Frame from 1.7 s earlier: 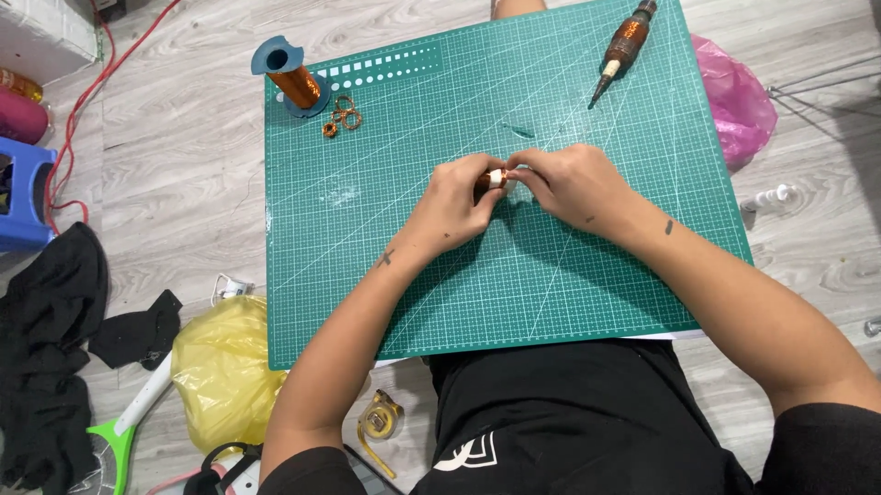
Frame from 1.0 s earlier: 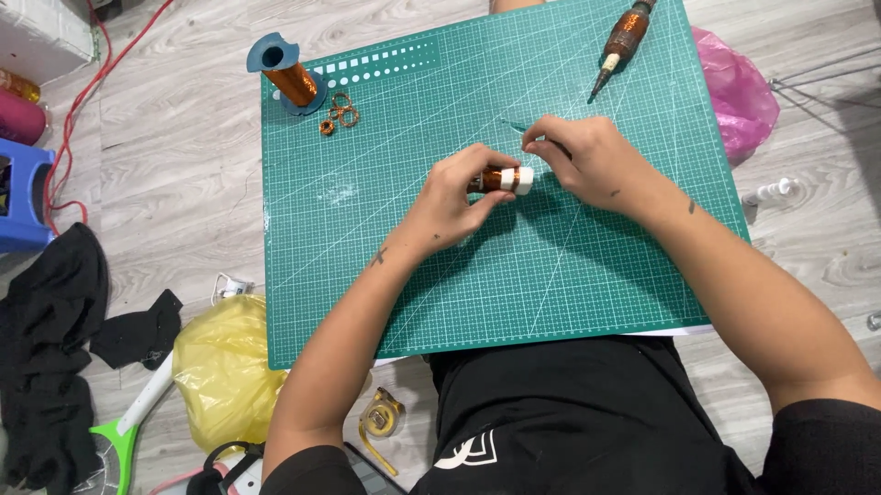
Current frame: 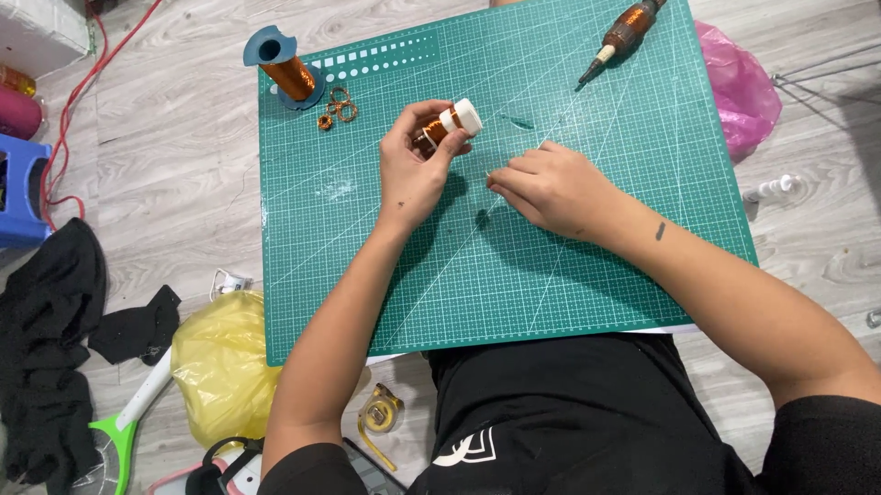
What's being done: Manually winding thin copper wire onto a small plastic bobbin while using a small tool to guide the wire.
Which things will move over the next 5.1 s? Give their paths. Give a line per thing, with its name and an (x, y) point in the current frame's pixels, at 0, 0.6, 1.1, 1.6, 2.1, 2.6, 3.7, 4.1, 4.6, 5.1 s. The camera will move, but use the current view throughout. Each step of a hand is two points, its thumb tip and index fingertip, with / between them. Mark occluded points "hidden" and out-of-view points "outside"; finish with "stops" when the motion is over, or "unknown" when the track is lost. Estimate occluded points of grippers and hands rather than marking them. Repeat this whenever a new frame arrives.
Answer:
small white bobbin with copper windings: (447, 127) (487, 169) (500, 173) (460, 137) (511, 183) (481, 156) (477, 148) (504, 178) (478, 159) (472, 146)
left hand: (464, 130)/(451, 106) (498, 180)/(498, 153) (511, 190)/(510, 155) (475, 145)/(469, 116) (514, 192)/(517, 160) (489, 168)/(489, 139) (485, 162)/(486, 128) (505, 194)/(515, 163) (481, 171)/(484, 142) (482, 158)/(478, 126)
right hand: (495, 181)/(497, 179) (528, 144)/(515, 142) (528, 138)/(520, 142) (509, 178)/(507, 180) (539, 131)/(528, 139) (529, 158)/(520, 164) (517, 188)/(510, 196) (543, 141)/(530, 140) (526, 169)/(519, 177) (519, 182)/(529, 198)

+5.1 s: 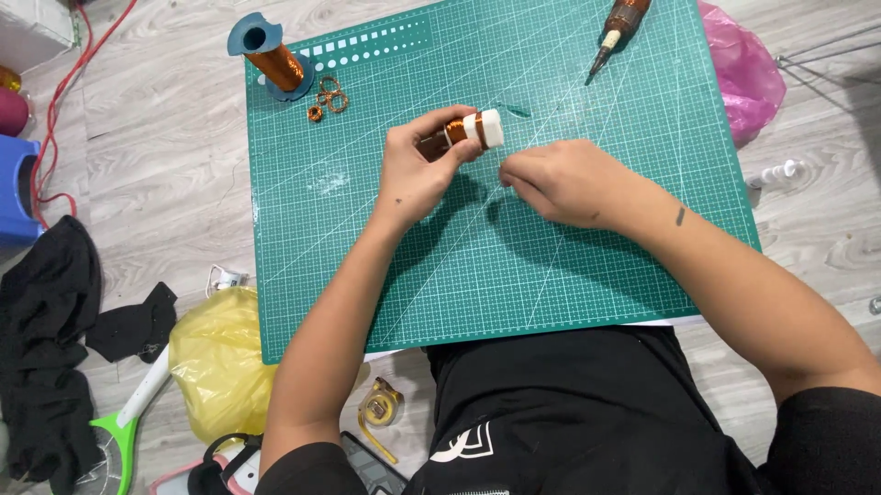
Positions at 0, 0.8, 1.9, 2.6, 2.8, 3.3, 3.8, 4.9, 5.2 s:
small white bobbin with copper windings: (467, 132) (503, 177) (467, 129) (488, 145) (467, 130) (501, 178) (486, 161) stops
left hand: (478, 144)/(473, 110) (502, 189)/(513, 157) (477, 144)/(474, 109) (493, 164)/(496, 128) (473, 143)/(471, 113) (500, 191)/(510, 157) (488, 175)/(494, 145) (496, 164)/(493, 135) (499, 175)/(500, 146)
right hand: (517, 169)/(527, 186) (532, 123)/(524, 136) (510, 178)/(503, 186) (525, 153)/(515, 160) (512, 169)/(514, 183) (535, 137)/(521, 139) (524, 146)/(516, 149) (517, 155)/(521, 156) (523, 146)/(527, 146)

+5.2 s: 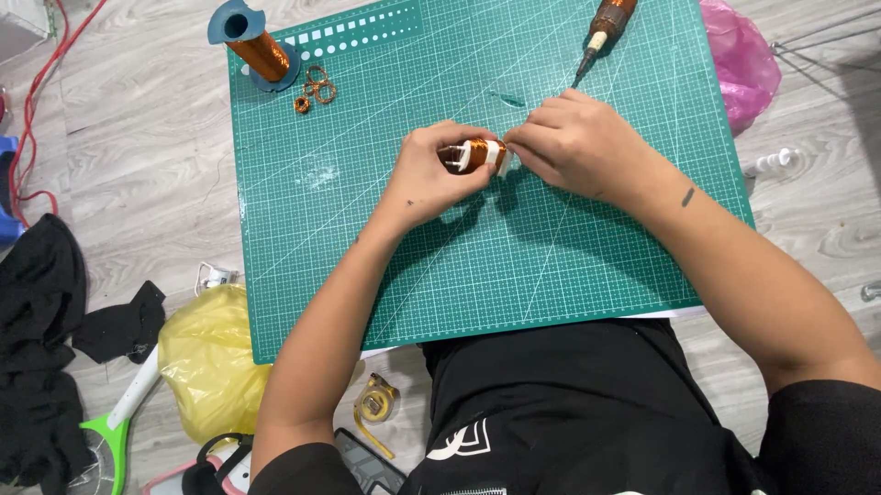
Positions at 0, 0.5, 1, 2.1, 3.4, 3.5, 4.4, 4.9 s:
small white bobbin with copper windings: (480, 154) (491, 160) (488, 155) (480, 160) (402, 107) (417, 113) outside (422, 17)
motor armature wound with copper wire: (613, 15) (613, 15) (613, 15) (593, 33) (580, 37) (573, 46) (567, 64) (533, 28)
left hand: (491, 169)/(491, 139) (493, 179)/(502, 148) (503, 174)/(502, 142) (501, 175)/(510, 139) (421, 108)/(419, 83) (438, 120)/(437, 92) outside outside
right hand: (514, 139)/(518, 139) (523, 143)/(515, 137) (517, 139)/(513, 135) (629, 44)/(586, 2) (589, 36)/(581, 9) (580, 45)/(572, 25) (559, 112)/(544, 30) (515, 95)/outside

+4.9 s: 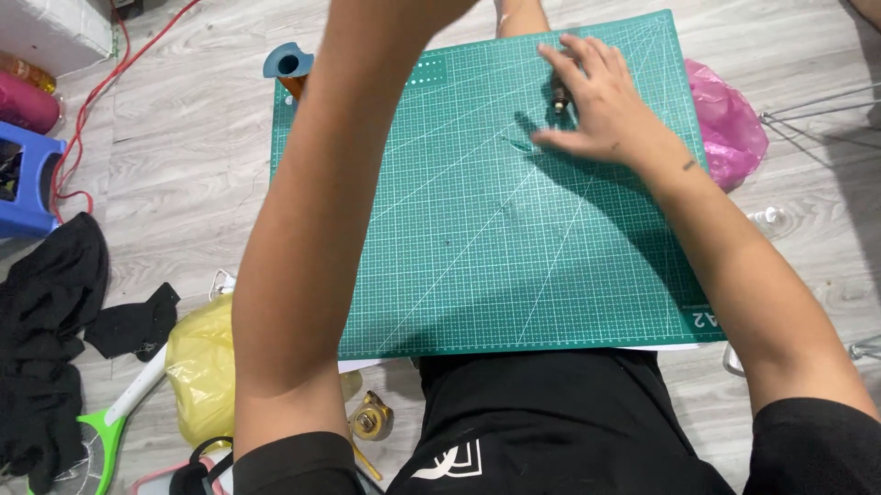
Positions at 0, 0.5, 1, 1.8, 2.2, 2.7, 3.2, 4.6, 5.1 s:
small white bobbin with copper windings: (476, 72) (433, 93) (393, 111) (466, 177) (477, 186) (464, 163) (479, 177) (502, 214) (496, 203)
motor armature wound with copper wire: (560, 87) (585, 113) (597, 112) (618, 106) stops
left hand: outside/(472, 3) outside (417, 124)/(416, 85) (480, 183)/(481, 156) (493, 202)/(495, 166) (478, 172)/(472, 139) (492, 187)/(487, 162) (498, 223)/(505, 198) (490, 215)/(498, 189)
right hand: (539, 140)/(541, 52) (568, 145)/(558, 85) (605, 107)/(563, 65) (509, 161)/(499, 146) (505, 172)/(492, 158) (498, 202)/(485, 201) (516, 185)/(507, 185) (533, 160)/(520, 167) (533, 164)/(523, 171)

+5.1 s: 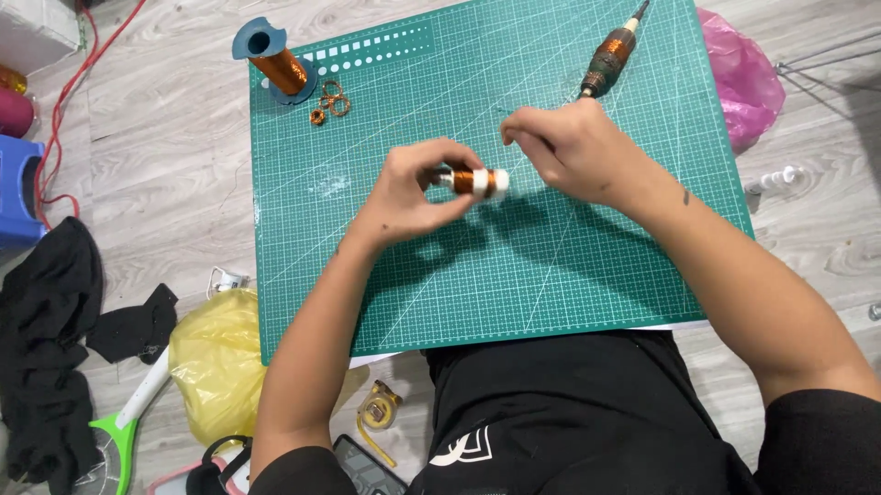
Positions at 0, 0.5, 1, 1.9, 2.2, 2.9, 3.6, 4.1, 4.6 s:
small white bobbin with copper windings: (479, 182) (471, 175) (460, 153) (454, 148) (470, 160) (468, 171) (469, 168) (449, 155) (454, 156)
left hand: (474, 194)/(480, 166) (467, 189)/(472, 159) (464, 170)/(458, 138) (465, 170)/(456, 135) (470, 177)/(470, 146) (463, 182)/(469, 155) (465, 180)/(470, 153) (459, 172)/(451, 139) (456, 173)/(455, 141)
right hand: (518, 134)/(507, 143) (511, 153)/(499, 160) (499, 188)/(498, 206) (507, 181)/(492, 193) (515, 149)/(511, 165) (508, 164)/(493, 175) (505, 167)/(496, 180) (499, 182)/(483, 186) (501, 167)/(493, 182)

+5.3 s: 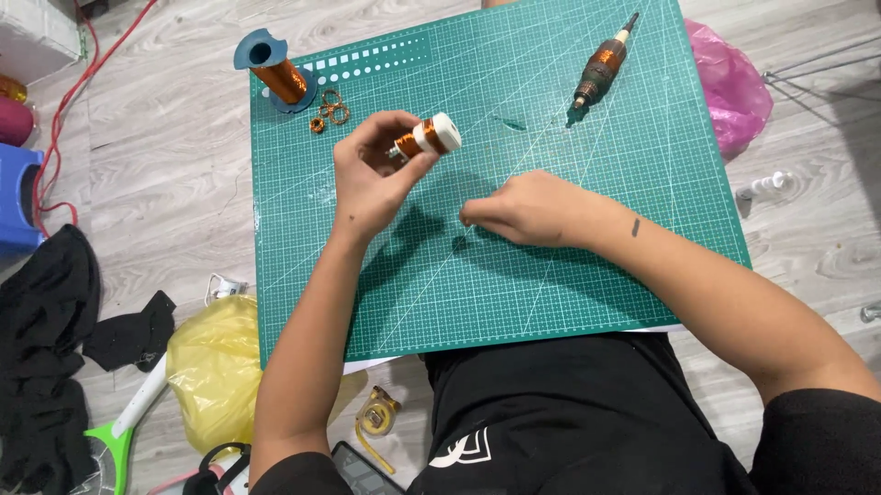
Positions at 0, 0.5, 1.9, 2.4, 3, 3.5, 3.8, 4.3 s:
small white bobbin with copper windings: (427, 138) (468, 183) (485, 201) (439, 137) (462, 168) (467, 177) stops
motor armature wound with copper wire: (600, 71) (600, 71) (600, 71) (600, 71) (600, 71) (600, 71) (600, 71) (579, 83)
left hand: (436, 158)/(422, 127) (463, 195)/(468, 168) (484, 210)/(487, 183) (447, 154)/(427, 127) (463, 183)/(462, 152) (468, 192)/(471, 161) (469, 187)/(470, 156) (477, 189)/(479, 163)
right hand: (485, 213)/(463, 213) (508, 143)/(486, 151) (497, 147)/(484, 161) (478, 175)/(475, 177) (480, 162)/(487, 167) (478, 153)/(487, 154) (474, 152)/(480, 150) (582, 47)/outside

